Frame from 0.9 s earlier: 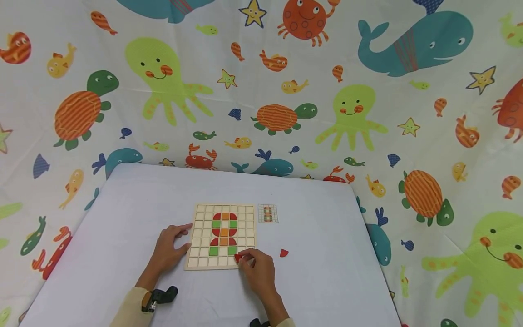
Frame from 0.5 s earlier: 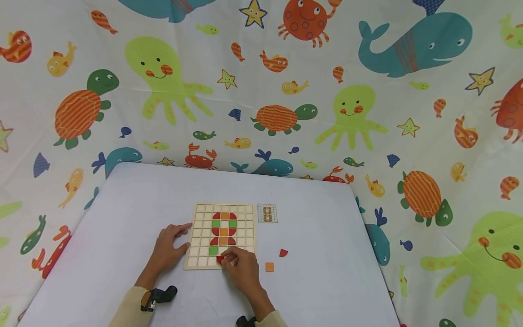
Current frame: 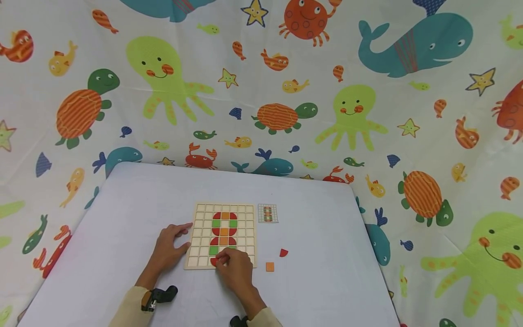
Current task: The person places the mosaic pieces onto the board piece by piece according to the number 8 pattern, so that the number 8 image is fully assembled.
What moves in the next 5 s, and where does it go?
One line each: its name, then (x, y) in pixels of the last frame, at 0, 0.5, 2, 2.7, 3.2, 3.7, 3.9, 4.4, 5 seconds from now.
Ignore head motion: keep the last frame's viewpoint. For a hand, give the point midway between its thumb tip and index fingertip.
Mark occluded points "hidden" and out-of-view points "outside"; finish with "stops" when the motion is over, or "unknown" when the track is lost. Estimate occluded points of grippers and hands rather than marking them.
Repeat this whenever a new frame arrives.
orange square mosaic piece: (270, 266) (270, 266) (270, 266) (266, 269) (265, 267) (246, 261) (236, 261) (229, 261) (224, 261)
right hand: (212, 261) (210, 259) (265, 268) (262, 271) (260, 270) (240, 263) (229, 263) (221, 263) (217, 262)

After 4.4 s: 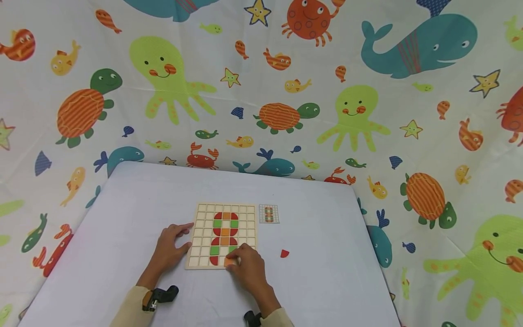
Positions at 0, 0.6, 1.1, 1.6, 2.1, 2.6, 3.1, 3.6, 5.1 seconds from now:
red quarter-circle mosaic piece: (284, 253) (284, 253) (284, 253) (284, 253) (284, 253) (285, 253) (276, 253) (254, 248) hidden
right hand: (222, 263) (218, 262) (217, 262) (227, 256) (263, 251) (280, 255) (273, 254) (251, 250) unknown

